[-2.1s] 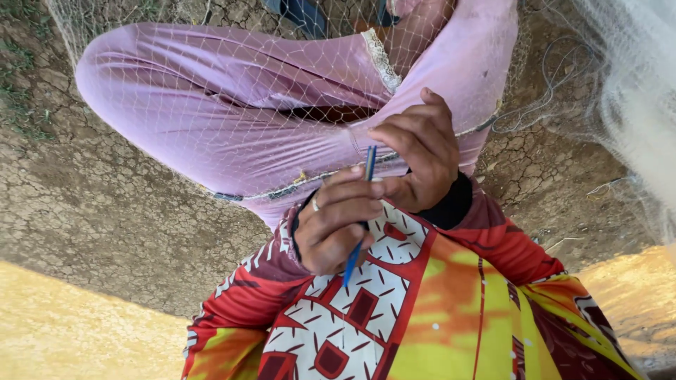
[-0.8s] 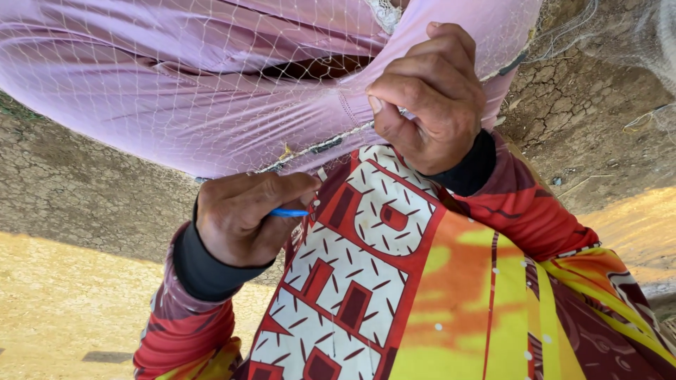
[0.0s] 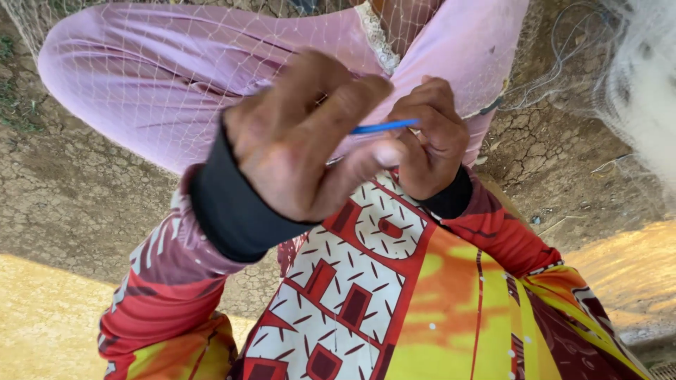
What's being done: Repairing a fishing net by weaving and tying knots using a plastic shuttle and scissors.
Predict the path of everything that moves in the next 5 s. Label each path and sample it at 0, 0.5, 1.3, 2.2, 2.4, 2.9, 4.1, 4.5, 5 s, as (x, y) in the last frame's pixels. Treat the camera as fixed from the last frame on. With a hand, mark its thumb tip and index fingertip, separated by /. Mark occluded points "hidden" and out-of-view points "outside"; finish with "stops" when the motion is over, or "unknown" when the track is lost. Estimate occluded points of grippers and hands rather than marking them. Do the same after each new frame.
blue plastic netting shuttle: (361, 130) (325, 142) (345, 134) (361, 113) (358, 113) (365, 45) (310, 136) (180, 225) (297, 225)
fine mesh fishing net: (285, 74) (295, 77) (278, 88) (265, 92) (248, 82) (228, 89) (245, 89) (275, 93) (276, 90)
left hand: (401, 152)/(393, 103) (351, 140)/(346, 126) (350, 137)/(354, 121) (354, 113)/(370, 97) (353, 108)/(354, 96) (379, 62)/(376, 39) (354, 176)/(361, 137) (224, 222)/(255, 196) (278, 214)/(305, 205)
right hand: (384, 158)/(390, 134) (422, 124)/(419, 138) (405, 127)/(396, 142) (344, 133)/(351, 133) (346, 123)/(352, 116) (349, 108)/(354, 101) (360, 122)/(369, 113) (367, 116)/(369, 122) (361, 123)/(365, 136)

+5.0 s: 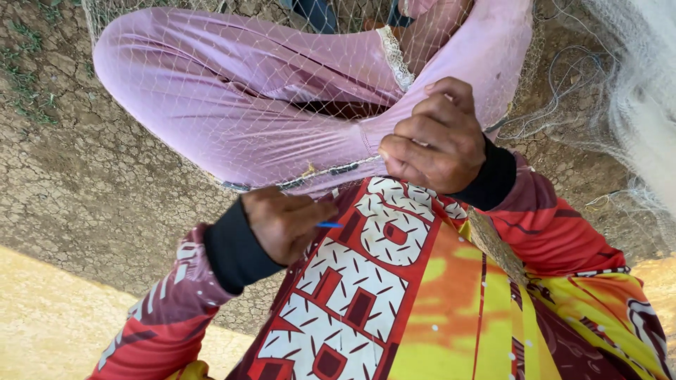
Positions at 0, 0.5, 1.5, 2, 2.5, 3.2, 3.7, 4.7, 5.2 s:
blue plastic netting shuttle: (320, 225) (349, 228) (313, 132) (377, 118) (382, 124) (463, 187) (403, 149) (418, 145) (449, 142)
fine mesh fishing net: (317, 100) (325, 103) (360, 95) (371, 93) (386, 88) (393, 98) (398, 97) (400, 99) (399, 91)
left hand: (304, 214)/(330, 207) (352, 224)/(369, 213) (347, 133)/(355, 124) (394, 119)/(381, 102) (422, 128)/(428, 116) (474, 195)/(483, 196) (412, 154)/(410, 138) (422, 144)/(442, 128) (441, 126)/(456, 118)
right hand: (390, 136)/(392, 148) (405, 150)/(407, 143) (412, 121)/(407, 110) (429, 142)/(423, 138) (438, 151)/(431, 150) (423, 148)/(420, 138) (429, 148)/(424, 148) (421, 160)/(416, 155) (414, 165)/(413, 161)

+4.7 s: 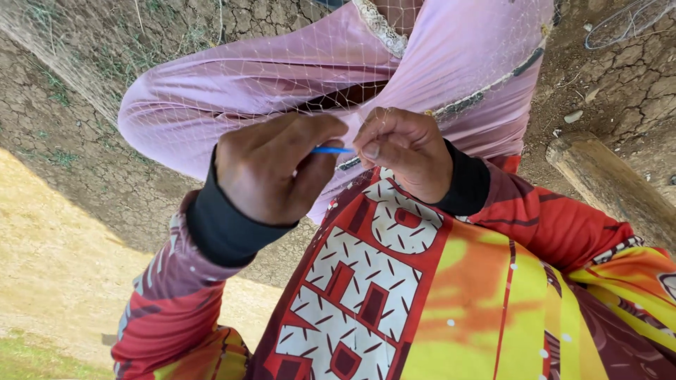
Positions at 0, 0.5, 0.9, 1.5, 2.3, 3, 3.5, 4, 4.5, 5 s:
blue plastic netting shuttle: (319, 150) (359, 135) (323, 157) (330, 154) (305, 140) (319, 155) (302, 162) (350, 134) (333, 104) (275, 126)
fine mesh fishing net: (322, 93) (320, 84) (324, 89) (317, 95) (293, 87) (305, 95) (307, 96) (264, 74) (201, 102) (283, 75)
left hand: (329, 145)/(337, 125) (346, 119)/(353, 107) (308, 143)/(323, 111) (321, 154)/(334, 124) (307, 145)/(321, 121) (323, 160)/(335, 139) (313, 164)/(327, 147) (331, 137)/(339, 125) (353, 119)/(328, 76) (325, 113)/(314, 108)
right hand: (369, 149)/(362, 146) (366, 155)/(362, 152) (371, 152)/(375, 135) (377, 145)/(370, 143) (361, 149)/(355, 140) (359, 158)/(357, 151) (373, 145)/(361, 128) (377, 142)/(370, 130) (381, 133)/(382, 138) (385, 128)/(373, 130)

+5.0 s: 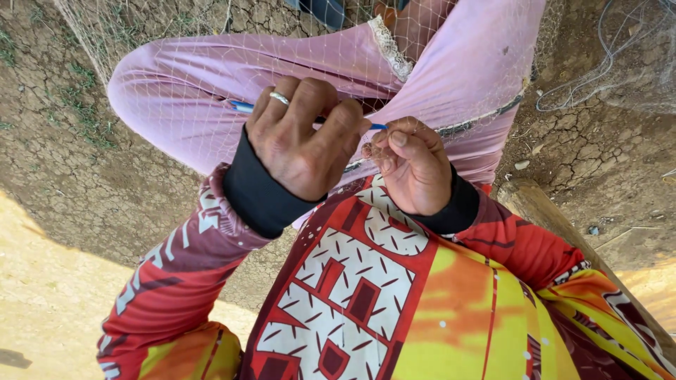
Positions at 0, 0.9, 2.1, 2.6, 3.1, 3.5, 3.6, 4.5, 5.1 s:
blue plastic netting shuttle: (311, 118) (399, 276) (299, 168) (310, 150) (353, 142) (358, 129) (359, 129) (429, 298) (467, 249)
fine mesh fishing net: (312, 74) (318, 107) (321, 103) (321, 104) (320, 103) (318, 103) (319, 103) (309, 116) (308, 122)
left hand: (360, 114)/(353, 107) (421, 296)/(417, 292) (332, 175)/(335, 183) (340, 160)/(340, 164) (366, 149)/(360, 159) (362, 146)/(362, 149) (362, 147)/(362, 150) (435, 309)/(430, 301) (464, 255)/(447, 284)
right hand: (399, 140)/(388, 139) (380, 146)/(367, 148) (379, 172)/(368, 170) (372, 178)/(368, 170) (374, 177)/(368, 163) (371, 173)/(364, 168) (370, 173)/(363, 169) (387, 170)/(385, 163) (388, 195)/(383, 193)

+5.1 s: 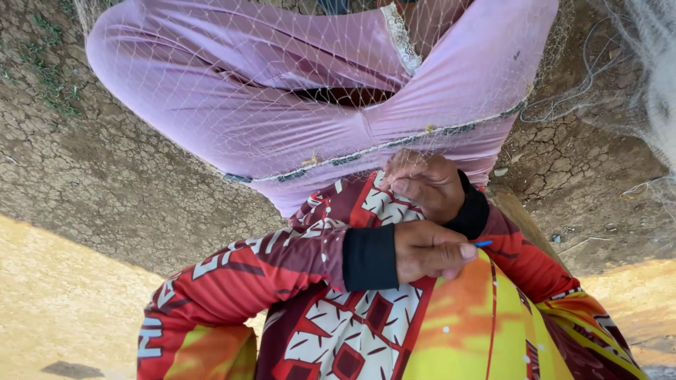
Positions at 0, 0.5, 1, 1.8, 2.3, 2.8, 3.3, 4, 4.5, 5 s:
blue plastic netting shuttle: (473, 245) (498, 278) (372, 167) (370, 154) (428, 211) (316, 188) (271, 172) (239, 135) (324, 103) (316, 23)
fine mesh fishing net: (322, 97) (327, 95) (324, 90) (328, 91) (325, 90) (333, 87) (335, 87) (344, 85) (351, 84) (355, 85)
left hand: (472, 251)/(449, 278) (484, 294)/(494, 280) (354, 179)/(365, 160) (376, 165)/(392, 144) (443, 226)/(457, 233) (319, 202)/(325, 180) (292, 174)/(334, 164) (259, 166)/(329, 145) unknown
right hand: (397, 184)/(391, 181) (413, 189)/(395, 163) (441, 172)/(419, 162) (437, 151)/(388, 154) (421, 157)/(383, 147) (399, 146)/(385, 135) (386, 143)/(380, 130) (381, 147)/(376, 136) (379, 152)/(376, 137) (379, 161)/(378, 154)

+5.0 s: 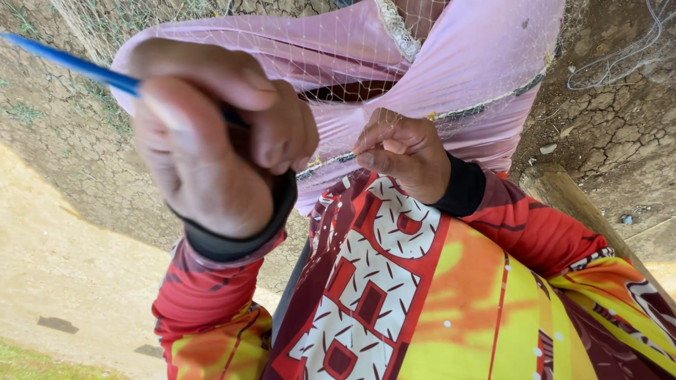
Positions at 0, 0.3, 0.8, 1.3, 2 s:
blue plastic netting shuttle: (129, 84) (322, 171) (334, 182) (347, 161) (320, 126)
left hand: (158, 98)/(239, 89) (362, 173)/(364, 161) (366, 184)/(363, 154) (336, 169)/(349, 143) (317, 125)/(329, 110)
right hand: (363, 160)/(361, 154) (369, 159)/(367, 155) (367, 151)/(362, 146) (368, 143)/(362, 136) (374, 139)/(376, 151)

